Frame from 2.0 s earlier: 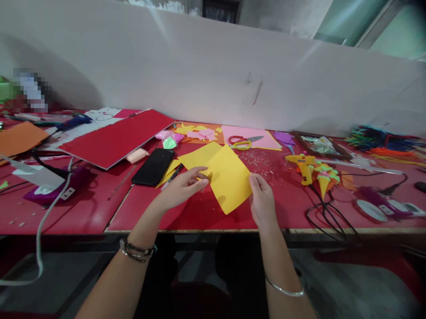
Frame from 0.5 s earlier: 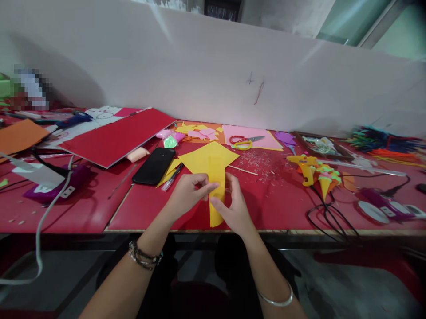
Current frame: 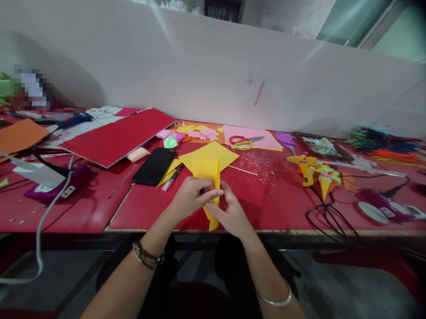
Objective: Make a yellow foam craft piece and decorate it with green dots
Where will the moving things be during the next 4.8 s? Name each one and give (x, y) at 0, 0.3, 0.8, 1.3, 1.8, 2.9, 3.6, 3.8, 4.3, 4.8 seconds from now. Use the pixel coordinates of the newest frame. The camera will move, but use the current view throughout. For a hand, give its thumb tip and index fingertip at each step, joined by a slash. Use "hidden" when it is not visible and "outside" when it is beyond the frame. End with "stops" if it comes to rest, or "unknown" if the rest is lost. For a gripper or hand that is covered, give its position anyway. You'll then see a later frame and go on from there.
yellow paper sheet with creases: (214, 191) (215, 192) (226, 183) (219, 188) (209, 196) (208, 202) (223, 188) (228, 188) (235, 184) (234, 176)
yellow rectangular paper half-sheet: hidden hidden hidden hidden hidden hidden (181, 193) (192, 190) (199, 177) (192, 172)
left hand: (221, 190)/(206, 199) (219, 190)/(207, 198) (201, 181)/(206, 185) (202, 173)/(202, 151) (191, 164)/(190, 168) (192, 164)/(185, 179) (180, 160)/(171, 176) (184, 164)/(182, 165) (194, 164)/(196, 170) (180, 158)/(180, 169)
right hand: (208, 203)/(209, 181) (207, 205)/(208, 185) (237, 181)/(232, 178) (224, 192)/(218, 183) (222, 193)/(215, 185) (230, 186)/(233, 201) (245, 181)/(246, 196) (248, 180)/(246, 193) (254, 178)/(250, 174) (248, 179)/(242, 179)

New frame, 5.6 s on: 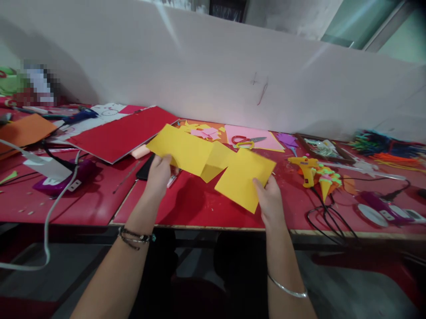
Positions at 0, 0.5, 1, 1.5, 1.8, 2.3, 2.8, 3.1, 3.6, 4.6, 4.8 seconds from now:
yellow paper sheet with creases: (244, 179) (244, 195) (245, 201) (243, 204) (241, 200) (237, 197) stops
yellow rectangular paper half-sheet: (182, 149) (199, 162) stops
left hand: (172, 155)/(172, 154) (208, 173)/(209, 157) (227, 215)/(231, 196) (235, 218)/(230, 201) (231, 217)/(234, 195) (237, 208)/(233, 187) (236, 212)/(234, 185) (236, 212)/(235, 186) (236, 213)/(235, 186) (232, 219)/(237, 200) (230, 220)/(237, 201)
right hand: (255, 178)/(258, 172) (255, 191)/(266, 175) (267, 205)/(254, 198) (263, 212)/(255, 211) (257, 207)/(253, 209) (241, 194)/(244, 199) (240, 191)/(243, 197) stops

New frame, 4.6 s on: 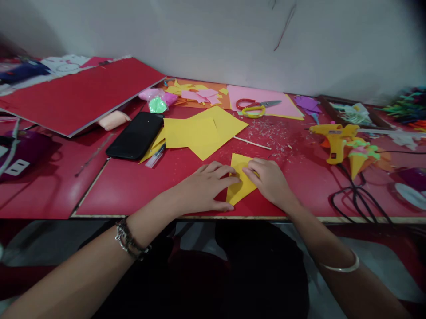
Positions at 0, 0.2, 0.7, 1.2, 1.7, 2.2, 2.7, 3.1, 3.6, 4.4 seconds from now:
yellow paper sheet with creases: (241, 178) (241, 178) (244, 177) (246, 178) (247, 177) (246, 174) (252, 184) (245, 191) (243, 196) (243, 188)
left hand: (234, 207)/(242, 182) (232, 208)/(242, 183) (228, 212)/(242, 183) (228, 212)/(242, 183) (227, 211)/(242, 183) (239, 225)/(252, 195) (240, 224)/(250, 191) (236, 214)/(250, 197) (224, 219)/(232, 208) (230, 201)/(214, 201)
right hand: (245, 169)/(251, 176) (245, 169)/(251, 177) (256, 185)/(242, 180) (261, 203)/(241, 201) (295, 184)/(276, 178) (255, 207)/(250, 186) (262, 217)/(253, 191) (255, 218)/(244, 200) (256, 210)/(243, 205) (248, 198)/(251, 193)

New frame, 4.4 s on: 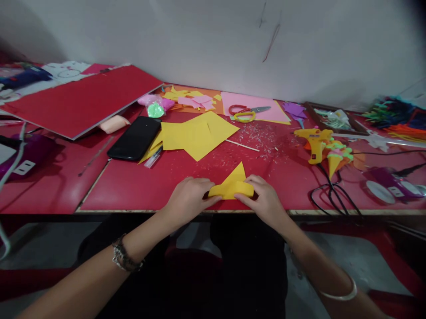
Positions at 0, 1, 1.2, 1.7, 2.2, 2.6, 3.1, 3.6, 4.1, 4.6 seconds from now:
yellow paper sheet with creases: (232, 185) (234, 185) (231, 186) (231, 186) (231, 187) (232, 186) (232, 186) (247, 188) (250, 190) (251, 191)
left hand: (220, 197)/(207, 197) (204, 201)/(227, 200) (191, 201)/(217, 201) (188, 203)/(212, 200) (190, 205)/(211, 201) (187, 207)/(210, 203) (196, 195)/(212, 183) (232, 191)/(236, 179) (242, 190)/(241, 170) (242, 190)/(243, 170)
right hand: (236, 194)/(240, 190) (236, 192)/(241, 194) (238, 192)/(241, 189) (233, 212)/(220, 198) (253, 212)/(243, 198) (263, 210)/(251, 197) (245, 193)/(233, 175) (261, 174)/(247, 177) (254, 178)/(249, 174) (257, 180)/(252, 177)

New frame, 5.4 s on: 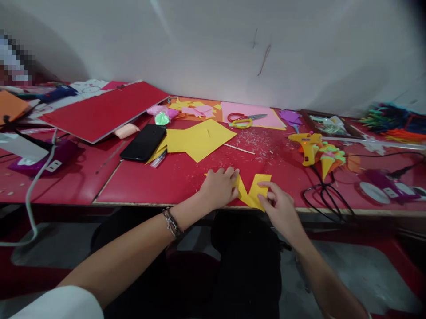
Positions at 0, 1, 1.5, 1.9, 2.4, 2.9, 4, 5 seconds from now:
yellow paper sheet with creases: (256, 194) (228, 182) (230, 179) (230, 179) (222, 184) (220, 199) (216, 184) (216, 184)
narrow yellow paper strip: (240, 190) (219, 151) (203, 133) (193, 121) (182, 109) stops
left hand: (237, 187)/(239, 170) (216, 152)/(206, 161) unknown
right hand: (260, 195)/(257, 187) (235, 172)/(240, 152) (230, 189)/(234, 166) (234, 186)/(238, 166) (238, 187)/(231, 187) (234, 198)/(227, 195) (231, 186)/(240, 194) (231, 182)/(237, 191)

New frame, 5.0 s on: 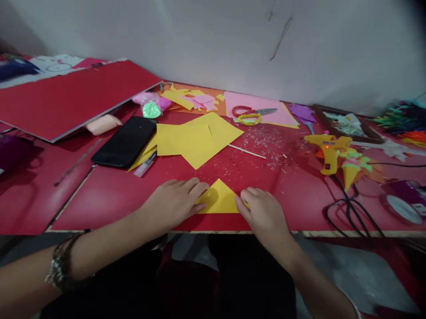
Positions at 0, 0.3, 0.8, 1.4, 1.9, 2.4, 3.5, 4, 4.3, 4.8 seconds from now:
yellow paper sheet with creases: (219, 199) (219, 199) (216, 199) (221, 197) (220, 201) (221, 200) (212, 193) (202, 180) (215, 171) (219, 170)
left hand: (205, 202)/(204, 191) (193, 207)/(212, 192) (187, 212)/(211, 191) (186, 213)/(211, 190) (187, 211)/(211, 191) (188, 213)/(212, 190) (188, 192)/(185, 187) (176, 182)/(165, 170) (210, 177)/(208, 159) (213, 179)/(214, 176)
right hand: (238, 196)/(245, 208) (238, 197)/(244, 207) (237, 201)/(227, 191) (206, 236)/(202, 216) (248, 230)/(240, 212) (270, 224)/(260, 213) (235, 201)/(216, 176) (226, 201)/(219, 187) (236, 183)/(231, 181) (236, 185)/(239, 168)

